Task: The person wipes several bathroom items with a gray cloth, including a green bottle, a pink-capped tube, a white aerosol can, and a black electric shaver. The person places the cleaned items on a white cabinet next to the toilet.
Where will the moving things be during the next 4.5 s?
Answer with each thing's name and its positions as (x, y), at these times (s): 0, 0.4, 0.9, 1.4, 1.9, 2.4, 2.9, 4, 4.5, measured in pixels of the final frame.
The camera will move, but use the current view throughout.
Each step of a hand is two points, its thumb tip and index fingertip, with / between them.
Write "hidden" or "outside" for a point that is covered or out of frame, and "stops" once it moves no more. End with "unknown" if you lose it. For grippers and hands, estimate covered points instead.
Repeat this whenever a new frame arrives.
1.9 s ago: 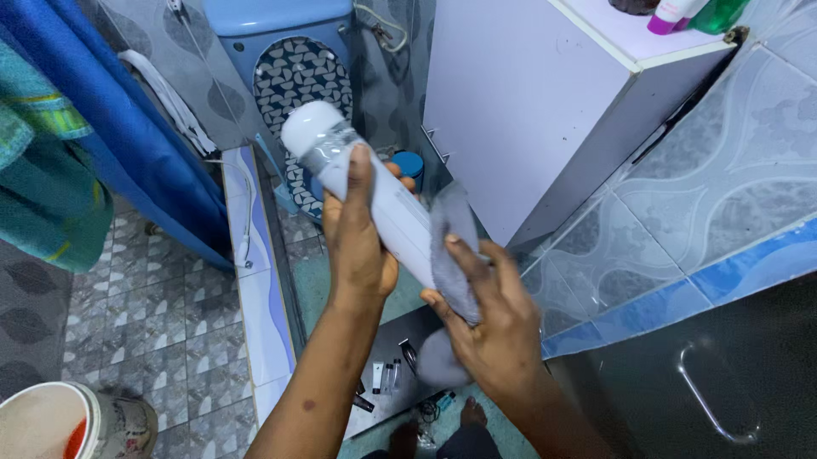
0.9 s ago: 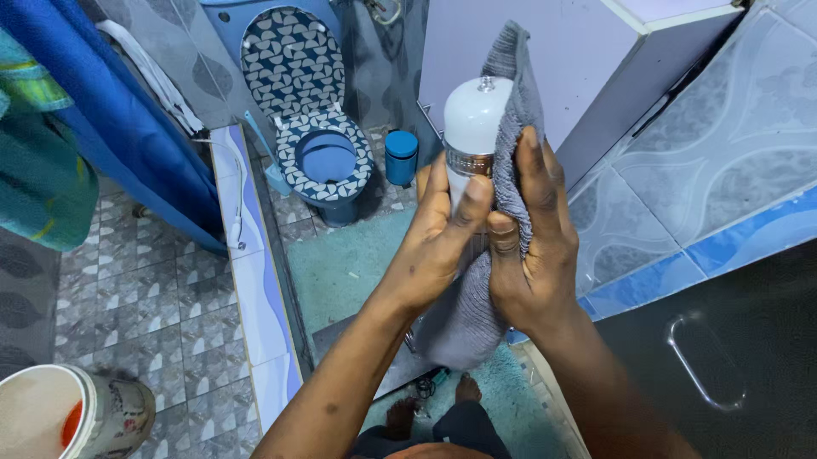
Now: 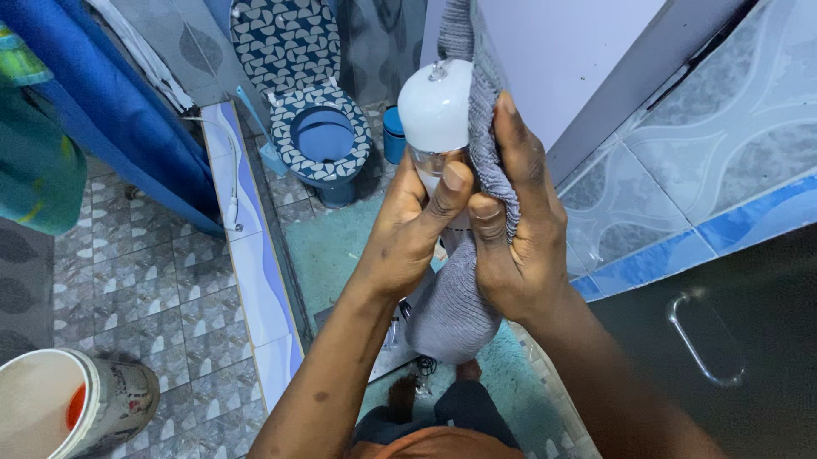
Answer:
white cylindrical can with chrome band: (447, 185) (394, 153) (391, 206) (429, 213) (511, 272) (612, 245) (747, 188) (796, 69) outside
gray cloth: (470, 249) (460, 258) (455, 298) (503, 337) (603, 301) (713, 289) outside (782, 126) (753, 86)
left hand: (454, 171)/(463, 136) (328, 121)/(383, 100) (291, 146)/(359, 131) (406, 117)/(437, 126) (593, 291)/(586, 227) (700, 286)/(644, 233) outside/(792, 129) outside outside
right hand: (475, 202)/(508, 115) (441, 222)/(467, 162) (530, 259)/(488, 232) (593, 225)/(568, 258) (660, 189)/(628, 152) (715, 144)/(694, 158) outside outside outside

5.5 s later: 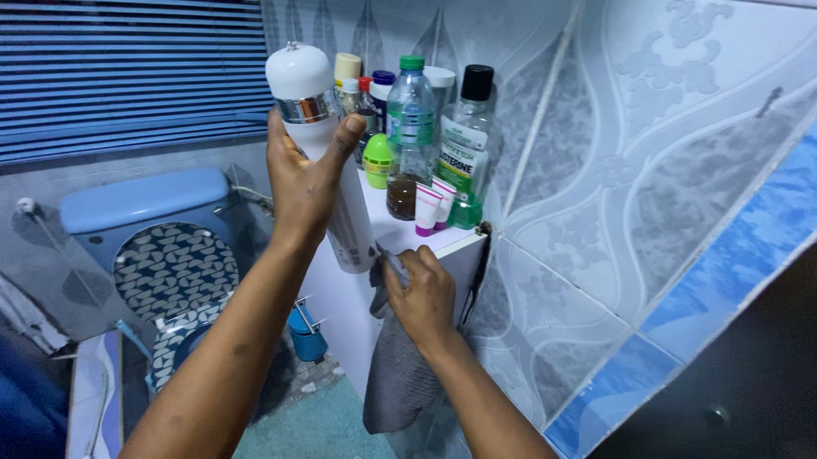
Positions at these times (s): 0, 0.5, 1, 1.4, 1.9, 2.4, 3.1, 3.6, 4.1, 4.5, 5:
white cylindrical can with chrome band: (329, 166) (354, 154) (370, 148) (378, 146) (337, 137) (341, 132) (348, 127) (342, 121) (312, 113) (315, 106) (352, 136)
gray cloth: (400, 357) (397, 356) (394, 357) (391, 359) (398, 357) (395, 358) (397, 355) (397, 346) (394, 335) (394, 332) (391, 343)
left hand: (362, 125)/(319, 99) (388, 120)/(332, 87) (402, 166)/(340, 127) (397, 192)/(350, 158) (360, 184)/(319, 154) (363, 181)/(324, 149) (367, 178)/(334, 133) (357, 181)/(328, 141) (332, 167)/(302, 130) (335, 164)/(304, 127) (367, 198)/(334, 158)

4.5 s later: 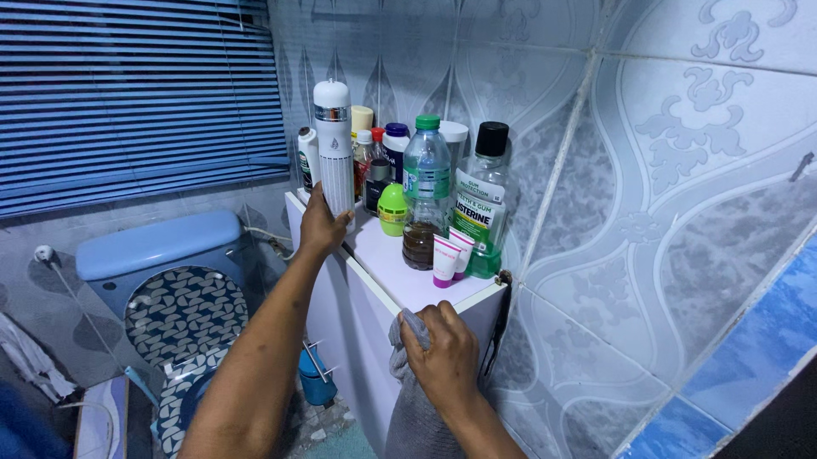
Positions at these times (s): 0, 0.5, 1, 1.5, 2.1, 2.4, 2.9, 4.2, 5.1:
white cylindrical can with chrome band: (336, 161) (373, 191) (404, 204) (405, 205) (409, 206) (400, 203) (412, 204) (423, 195) (423, 195)
gray cloth: (415, 402) (411, 415) (413, 423) (415, 423) (414, 425) (413, 428) (414, 430) (417, 422) outside
left hand: (352, 216)/(323, 180) (386, 252)/(353, 211) (416, 270)/(378, 228) (421, 273)/(380, 237) (409, 275)/(384, 235) (402, 270)/(378, 233) (416, 276)/(386, 240) (412, 278)/(382, 251) outside
right hand: (402, 320)/(418, 328) (401, 320)/(418, 326) (403, 322)/(420, 326) (401, 323)/(420, 325) (402, 323)/(419, 328) (401, 323)/(418, 327) (400, 322)/(418, 326) (406, 315)/(423, 309) outside

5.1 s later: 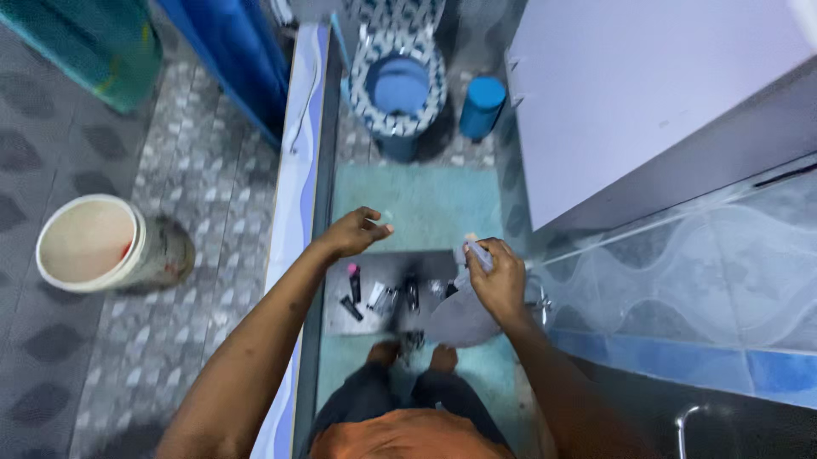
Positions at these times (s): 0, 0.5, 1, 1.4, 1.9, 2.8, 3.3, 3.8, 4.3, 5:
gray cloth: (465, 310) (433, 338) (427, 356) (426, 352) (428, 351) (398, 333) (422, 309) (491, 293) (501, 397) (464, 376)
black electric shaver with digital display: hidden (429, 306) (429, 306) (429, 306) (430, 303) (397, 273) (389, 260) (436, 297) (445, 342) (422, 311)
left hand: (392, 230)/(377, 217) (332, 288)/(320, 283) (356, 293)/(349, 295) (379, 298)/(372, 300) (391, 302)/(385, 303) (407, 284)/(404, 284) (389, 240)/(402, 236) (437, 282)/(457, 244) (413, 268)/(477, 289) (373, 242)/(449, 213)
right hand: (469, 248)/(476, 247) (445, 321)/(452, 310) (440, 342)/(442, 336) (433, 344)/(437, 337) (431, 342)/(431, 330) (407, 328)/(394, 308) (422, 274)/(418, 261) (476, 248)/(498, 231) (553, 295)/(582, 276) (408, 330)/(433, 237)

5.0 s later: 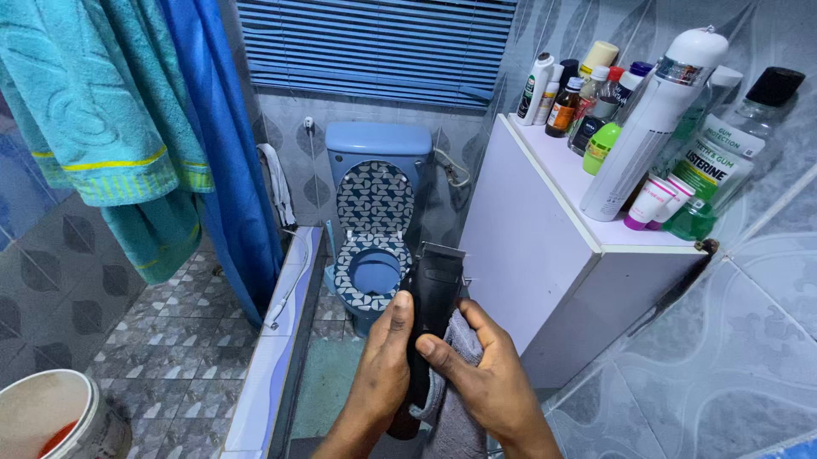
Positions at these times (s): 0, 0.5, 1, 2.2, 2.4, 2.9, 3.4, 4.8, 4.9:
gray cloth: (457, 389) (456, 391) (455, 388) (454, 396) (457, 400) (456, 402) (453, 402) (463, 407) (463, 407)
black electric shaver with digital display: (426, 338) (428, 336) (432, 338) (429, 342) (433, 344) (436, 342) (437, 346) stops
left hand: (397, 294)/(433, 295) (403, 293)/(435, 290) (410, 291)/(444, 293) (406, 292)/(437, 299) (413, 294)/(448, 303) (443, 303)/(454, 327) (439, 300)/(457, 331) (404, 300)/(451, 304) (404, 301)/(450, 305)
right hand: (421, 340)/(427, 303) (426, 346)/(429, 300) (432, 331)/(433, 309) (429, 336)/(429, 314) (438, 335)/(432, 316) (443, 332)/(440, 317) (446, 331)/(443, 321) (449, 339)/(443, 319) (450, 340)/(442, 320)

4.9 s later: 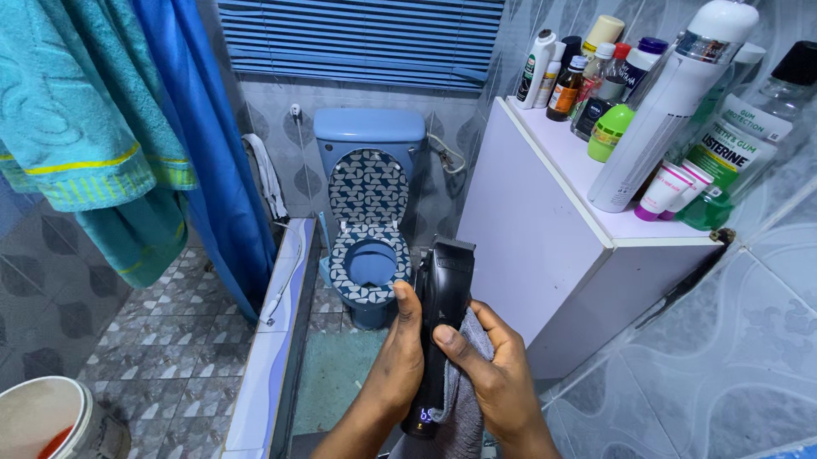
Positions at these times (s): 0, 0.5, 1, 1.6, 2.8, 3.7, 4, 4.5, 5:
gray cloth: (460, 395) (462, 402) (464, 400) (462, 401) (473, 382) (473, 385) (472, 384) (468, 364) (468, 367)
black electric shaver with digital display: (438, 334) (438, 338) (437, 335) (435, 334) (440, 343) (440, 346) (441, 345) (441, 351) (440, 354)
left hand: (396, 289)/(444, 291) (450, 298)/(460, 307) (452, 303)/(460, 304) (447, 295)/(460, 298) (419, 292)/(456, 318) (416, 292)/(451, 329) (417, 293)/(448, 327) (426, 298)/(460, 325) (425, 300)/(457, 327)
right hand: (445, 329)/(436, 306) (449, 320)/(435, 313) (448, 319)/(438, 312) (446, 317)/(435, 305) (476, 292)/(488, 281) (478, 296)/(482, 288) (478, 293)/(502, 283) (453, 301)/(466, 289) (474, 301)/(478, 281)

